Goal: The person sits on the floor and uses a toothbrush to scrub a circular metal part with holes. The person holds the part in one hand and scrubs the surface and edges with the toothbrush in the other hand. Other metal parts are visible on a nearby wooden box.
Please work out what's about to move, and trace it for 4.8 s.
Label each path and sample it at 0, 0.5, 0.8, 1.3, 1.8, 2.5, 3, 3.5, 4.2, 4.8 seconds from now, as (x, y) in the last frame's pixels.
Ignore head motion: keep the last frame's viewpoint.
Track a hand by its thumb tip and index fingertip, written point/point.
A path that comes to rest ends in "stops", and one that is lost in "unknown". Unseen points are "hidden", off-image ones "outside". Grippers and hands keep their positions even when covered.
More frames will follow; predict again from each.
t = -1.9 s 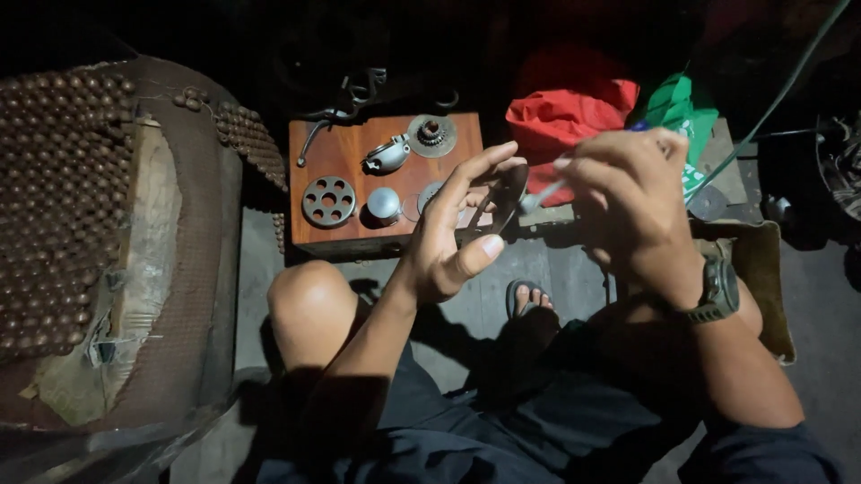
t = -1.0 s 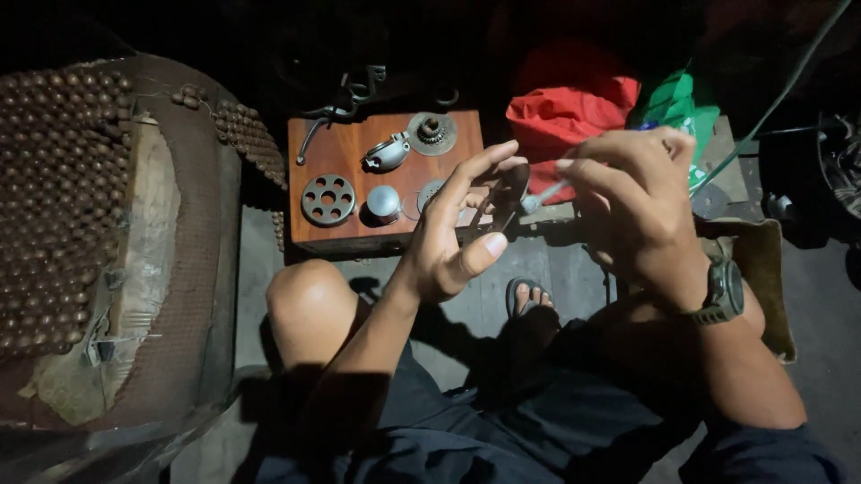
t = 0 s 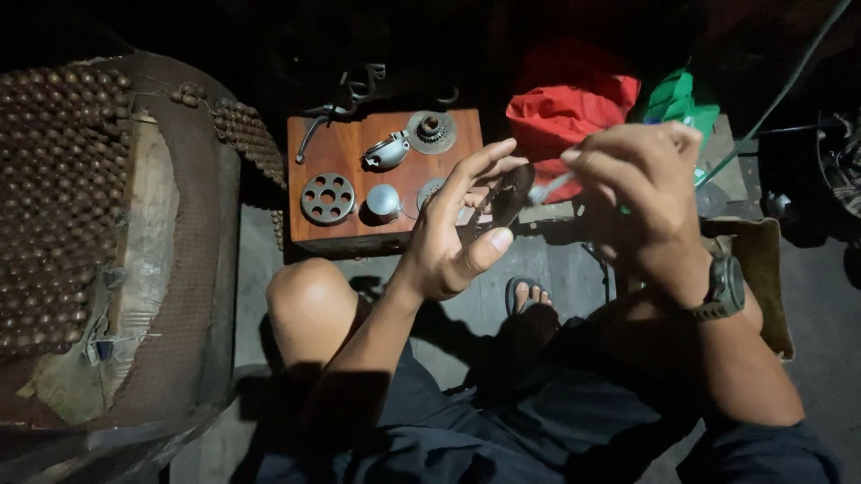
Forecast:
toothbrush: (560, 181) (558, 183) (561, 182) (569, 162) (558, 180) (568, 166) (559, 179) (559, 176) (556, 180) (536, 194)
left hand: (501, 241)/(501, 144) (513, 231)/(503, 141) (515, 230)/(502, 142) (513, 225)/(500, 144) (514, 229)/(502, 143) (515, 230)/(506, 148) (480, 214)/(503, 151) (477, 204)/(499, 152) (474, 192)/(497, 151) (471, 188)/(494, 151)
right hand: (589, 181)/(575, 156) (582, 186)/(570, 157) (583, 181)/(571, 157) (593, 166)/(581, 139) (585, 183)/(569, 158) (590, 178)/(579, 146) (587, 183)/(570, 157) (585, 179)/(570, 151) (589, 180)/(577, 157) (571, 194)/(549, 170)

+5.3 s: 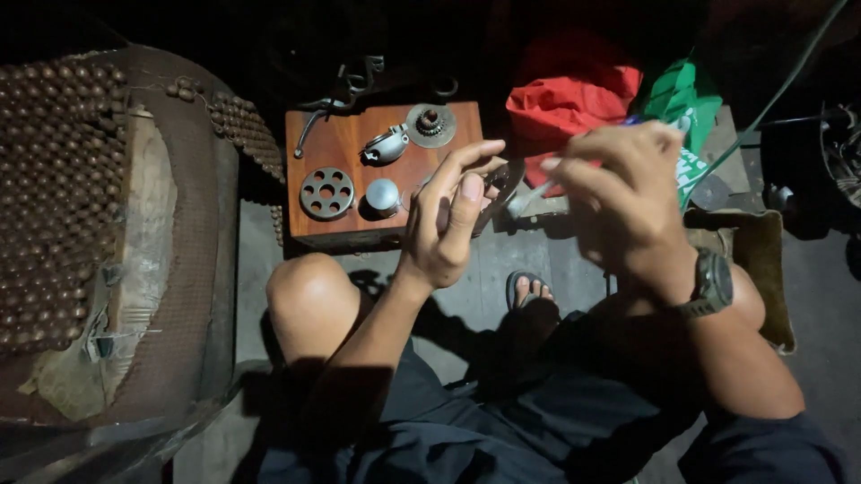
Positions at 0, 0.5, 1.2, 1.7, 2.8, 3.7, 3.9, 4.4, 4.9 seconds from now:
round metal plate with toothed centre hole: (498, 191) (496, 193) (492, 193) (493, 191) (501, 201) (523, 204) (518, 189) stops
toothbrush: (540, 190) (559, 166) (556, 171) (550, 172) (541, 188) (575, 183) (599, 143) (577, 155) (567, 185)
left hand: (474, 181)/(496, 144) (475, 180)/(497, 147) (468, 177)/(495, 146) (465, 175)/(492, 144) (477, 179)/(507, 147) (498, 227)/(536, 156) (483, 207)/(518, 149) (488, 209)/(512, 148) (491, 212)/(508, 145)
right hand: (571, 181)/(552, 166) (587, 162)/(571, 138) (592, 164)/(571, 145) (576, 166)/(561, 146) (552, 205)/(543, 159) (564, 190)/(558, 171) (587, 162)/(588, 122) (589, 162)/(585, 143) (586, 192)/(572, 178)

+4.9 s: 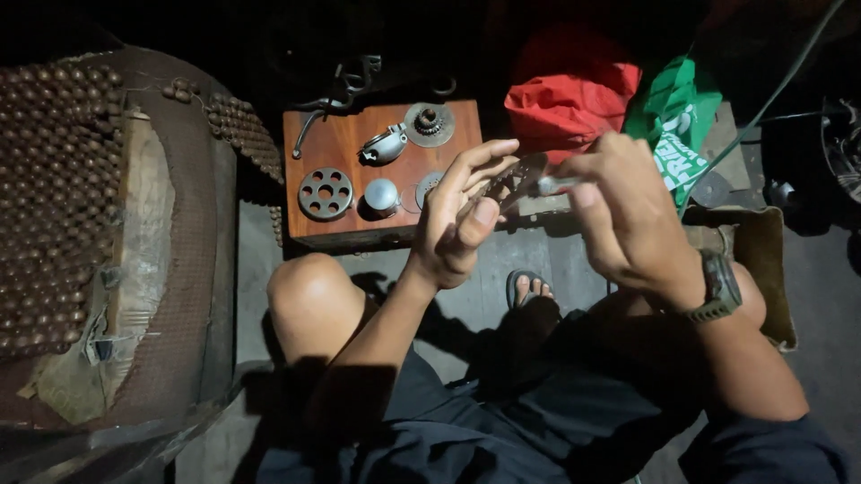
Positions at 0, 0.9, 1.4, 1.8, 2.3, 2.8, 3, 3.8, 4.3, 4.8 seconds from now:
round metal plate with toothed centre hole: (510, 186) (501, 182) (501, 173) stops
toothbrush: (565, 183) (574, 154) (538, 194) (541, 183) (557, 174) (569, 151) (530, 197) (539, 188) (570, 149) (553, 154)
left hand: (489, 211)/(505, 144) (487, 202)/(499, 139) (479, 194)/(493, 141) (481, 198)/(494, 142) (485, 198)/(497, 141) (481, 192)/(493, 142) (480, 193)/(490, 143) (479, 189)/(492, 140) (481, 195)/(495, 142) (483, 196)/(494, 141)
right hand: (584, 190)/(571, 176) (589, 161)/(582, 150) (555, 197)/(552, 181) (558, 190)/(552, 178) (576, 181)/(565, 170) (576, 166)/(571, 157) (546, 204)/(545, 191) (559, 194)/(549, 183) (586, 159)/(573, 151) (571, 164)/(558, 158)

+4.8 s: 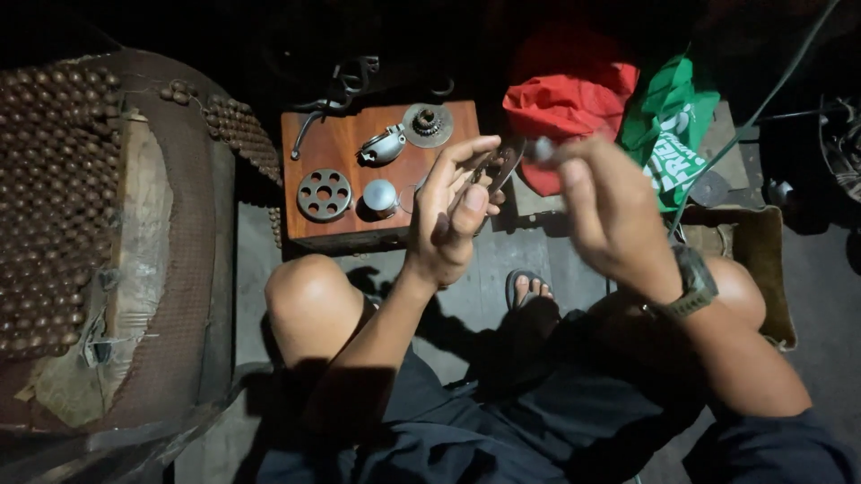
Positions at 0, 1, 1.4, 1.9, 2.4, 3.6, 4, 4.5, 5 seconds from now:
toothbrush: (552, 152) (549, 168) (546, 171) (557, 153) (520, 186) (513, 200) (508, 203) (503, 214) (535, 191)
left hand: (481, 194)/(492, 139) (481, 191)/(493, 140) (483, 192)/(493, 142) (478, 190)/(491, 140) (472, 186)/(492, 141) (453, 175)/(491, 141) (449, 171)/(489, 140) (440, 175)/(486, 141) (440, 174)/(486, 140)
right hand: (570, 162)/(557, 156) (566, 178)/(551, 171) (564, 178)/(548, 170) (572, 165)/(561, 160) (538, 195)/(531, 185) (529, 209)/(521, 204) (525, 215)/(517, 202) (520, 222)/(512, 209) (548, 198)/(539, 187)

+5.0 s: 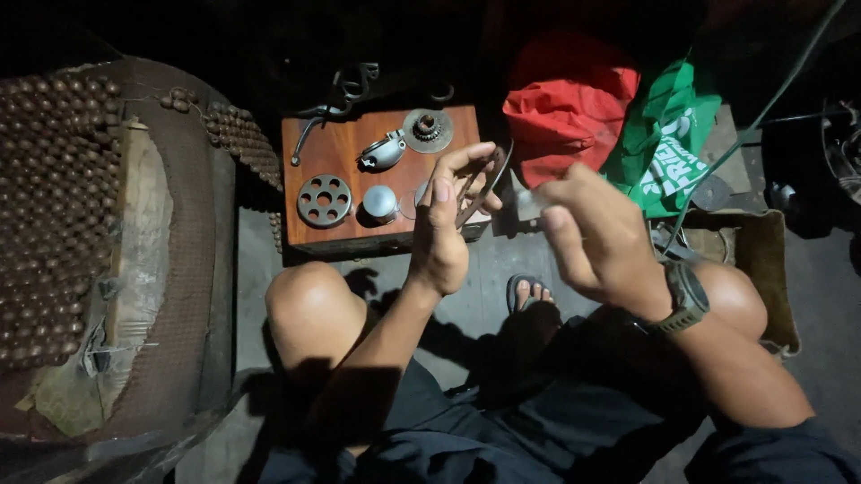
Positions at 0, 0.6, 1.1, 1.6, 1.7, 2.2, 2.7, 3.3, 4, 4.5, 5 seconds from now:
toothbrush: (535, 200) (497, 229) (522, 209) (536, 190) (525, 193) (495, 223) (511, 208) (531, 179) (495, 210) (478, 228) (489, 214)
left hand: (440, 184)/(486, 148) (443, 183)/(490, 149) (444, 184)/(490, 147) (443, 186)/(489, 147) (442, 186)/(490, 147) (436, 180)/(486, 145) (441, 190)/(489, 151) (414, 162)/(505, 170) (418, 164)/(494, 147) (410, 161)/(498, 145) (407, 162)/(499, 147)
right hand: (549, 207)/(540, 196) (513, 236)/(505, 215) (538, 220)/(527, 200) (552, 203)/(542, 191) (542, 203)/(533, 191) (517, 233)/(505, 214) (522, 230)/(509, 211) (549, 205)/(549, 181) (523, 220)/(517, 199) (513, 238)/(502, 224) (523, 229)/(510, 211)

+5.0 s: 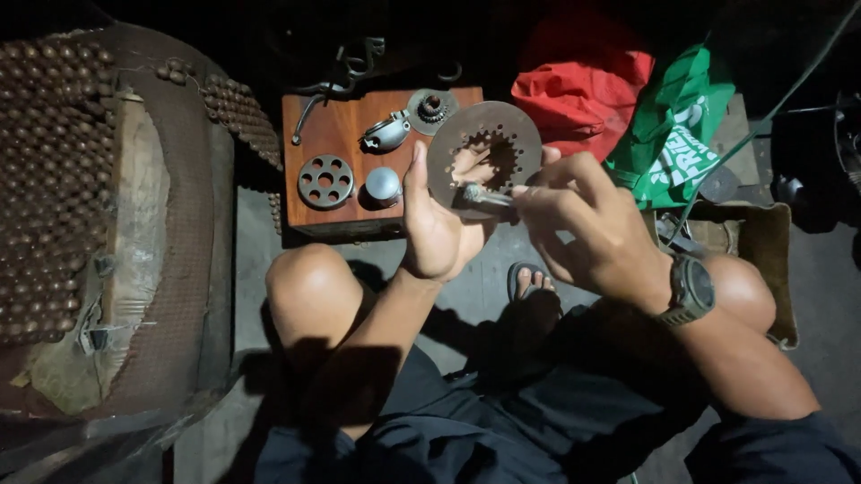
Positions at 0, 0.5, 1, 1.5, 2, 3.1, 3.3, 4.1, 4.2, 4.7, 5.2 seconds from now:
round metal plate with toothed centre hole: (484, 160) (477, 157) (470, 151) (468, 149) (462, 146) (462, 150) stops
toothbrush: (499, 199) (496, 203) (485, 214) (501, 201) (509, 189) (519, 184) (509, 200) (526, 185) (510, 202) (533, 181) (515, 202)
left hand: (415, 143)/(512, 129) (402, 142)/(514, 129) (395, 141)/(497, 120) (391, 138)/(496, 115) (386, 130)/(496, 110) (388, 138)/(495, 114) (388, 133)/(495, 116) (384, 140)/(491, 114) (381, 135)/(490, 119) (384, 136)/(490, 121) (387, 137)/(494, 122)
right hand: (534, 216)/(523, 196) (530, 215)/(519, 199) (520, 228)/(510, 210) (531, 215)/(521, 199) (543, 210)/(530, 188) (547, 195)/(544, 177) (533, 211)/(532, 197) (543, 191)/(551, 177) (532, 217)/(536, 203) (552, 188)/(560, 175) (541, 216)/(549, 205)

